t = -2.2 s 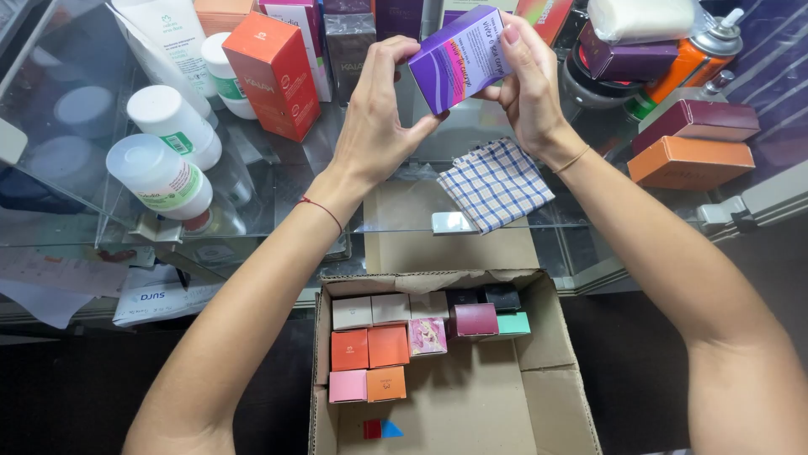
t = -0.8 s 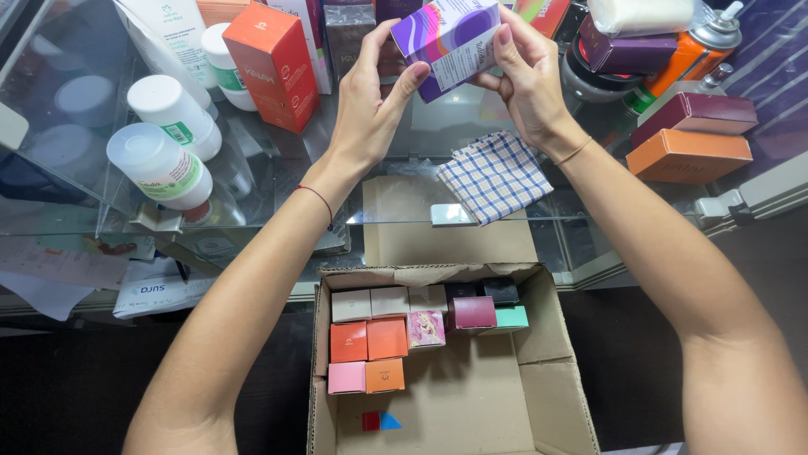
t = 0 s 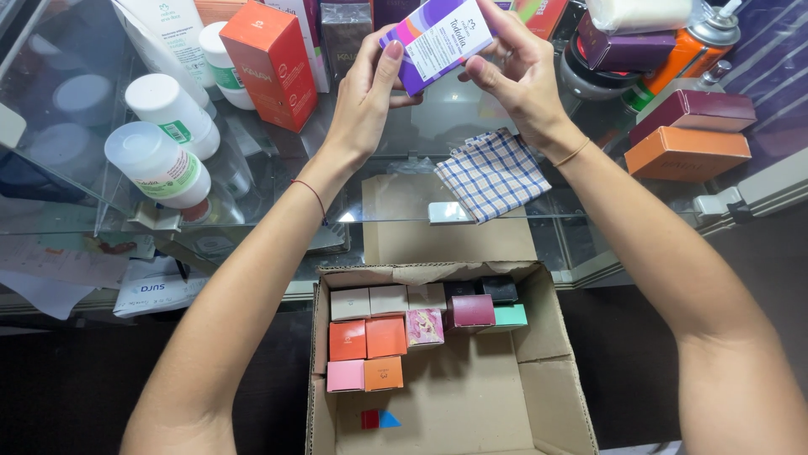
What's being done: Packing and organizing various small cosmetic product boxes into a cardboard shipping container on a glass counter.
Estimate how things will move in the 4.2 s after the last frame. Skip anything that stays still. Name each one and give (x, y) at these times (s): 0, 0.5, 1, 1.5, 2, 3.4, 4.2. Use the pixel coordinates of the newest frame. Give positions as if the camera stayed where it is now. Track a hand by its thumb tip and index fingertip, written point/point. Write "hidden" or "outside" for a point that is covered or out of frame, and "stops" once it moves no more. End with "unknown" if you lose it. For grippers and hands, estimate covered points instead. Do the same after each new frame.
bright purple Tododia box: (437, 42) (446, 58) (455, 55) (456, 63) (455, 62) (413, 409) (338, 420)
left hand: (397, 51)/(406, 32) (391, 42)/(427, 70) (453, 105)/(428, 65) (451, 106)/(427, 67) (450, 105)/(426, 69) (446, 105)/(430, 72) (440, 94)/(426, 80)
right hand: (471, 65)/outside (474, 67)/(471, 2) (488, 53)/(472, 3) (483, 51)/(469, 7) (481, 54)/(469, 7) (410, 448)/(374, 349) (346, 441)/(344, 405)

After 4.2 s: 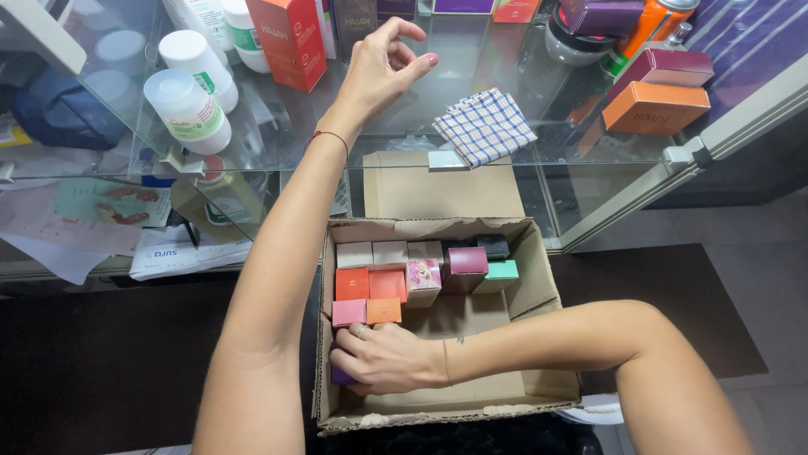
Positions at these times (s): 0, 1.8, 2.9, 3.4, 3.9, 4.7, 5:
bright purple Tododia box: (343, 368) (355, 350) stops
red-orange Kaiak box: (288, 38) (288, 38) (288, 38) (294, 29) (346, 7) (439, 16) (439, 16)
left hand: (436, 58)/(423, 46) (417, 62)/(405, 68) (431, 65)/(427, 76) (425, 69)/(418, 79) (430, 64)/(420, 74) (443, 81)/(413, 18) (444, 79)/(414, 15)

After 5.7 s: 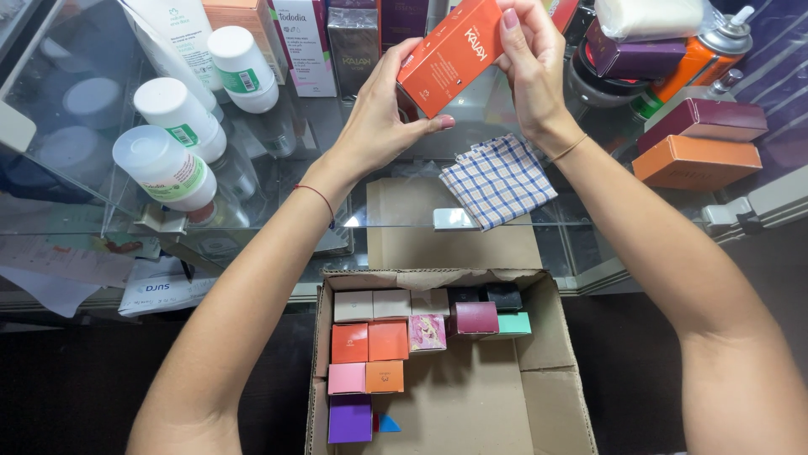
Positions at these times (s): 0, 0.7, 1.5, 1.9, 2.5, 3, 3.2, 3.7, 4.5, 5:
red-orange Kaiak box: (452, 54) (455, 53) (451, 57) (447, 52) (464, 66) (465, 64) (465, 65) (463, 65) (391, 451) outside
left hand: (458, 123)/(424, 42) (457, 109)/(432, 48) (425, 73)/(414, 53) (406, 55)/(415, 69) (432, 77)/(438, 81) (447, 96)/(435, 77) (444, 89)/(436, 76) (434, 80)/(435, 75) (392, 62)/(430, 78) (392, 56)/(429, 83)
right hand: (509, 15)/(489, 13) (510, 13)/(494, 8) (498, 28)/(482, 13) (482, 68)/(474, 4) (489, 46)/(485, 13) (502, 26)/(483, 23) (507, 25)/(485, 25) (500, 38)/(483, 23) (397, 438)/(363, 372) outside/(327, 426)

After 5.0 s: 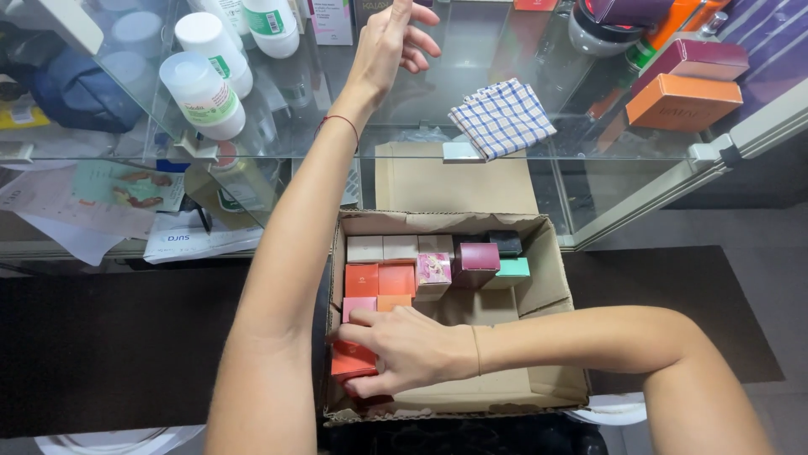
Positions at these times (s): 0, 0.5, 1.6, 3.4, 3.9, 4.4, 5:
red-orange Kaiak box: (355, 359) (360, 387) (354, 380) stops
left hand: outside/(437, 26) outside/(437, 26) (413, 14)/outside outside outside outside (490, 28)/outside
right hand: (352, 387)/(341, 343) (374, 400)/(341, 371) (434, 46)/(456, 51) outside outside outside outside

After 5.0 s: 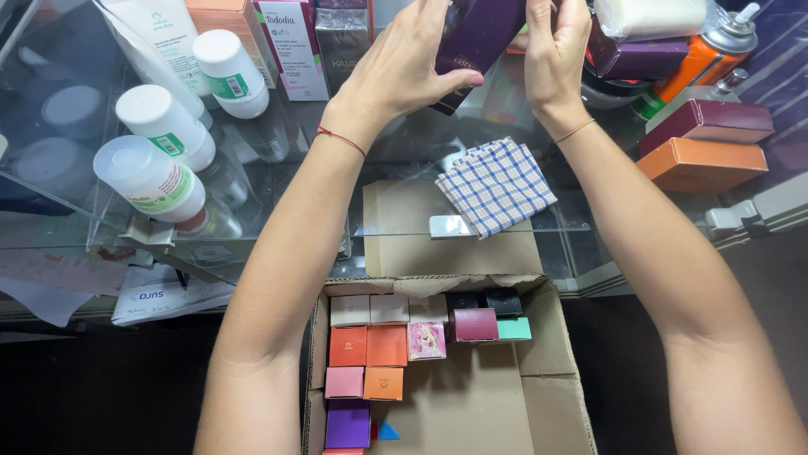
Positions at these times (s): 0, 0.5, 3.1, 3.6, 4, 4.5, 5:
tall dark purple box: (480, 43) (484, 43) (473, 66) (473, 67) (501, 57) (618, 238) (453, 399)
left hand: (483, 82)/outside (493, 104)/outside (481, 34)/(481, 9) (481, 33)/(475, 11) (459, 46)/(433, 59) (472, 114)/(461, 69) (461, 98)/(424, 95)

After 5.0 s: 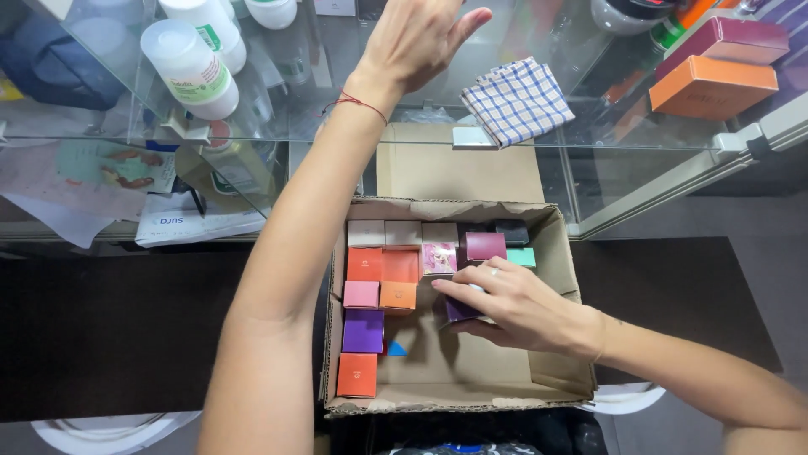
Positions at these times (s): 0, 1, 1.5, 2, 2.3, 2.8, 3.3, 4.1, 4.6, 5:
tall dark purple box: (463, 307) (451, 309) (425, 300) (435, 299) stops
left hand: (487, 15)/(449, 14) (484, 9)/outside (482, 8)/outside (470, 12)/(459, 13) (459, 25)/(454, 22) (451, 44)/(439, 38) (467, 25)/(447, 6) (471, 42)/outside (467, 29)/outside outside
right hand: (453, 327)/(439, 284) (445, 328)/(439, 295) (420, 316)/(417, 284) (503, 35)/(506, 28) outside outside outside outside outside outside

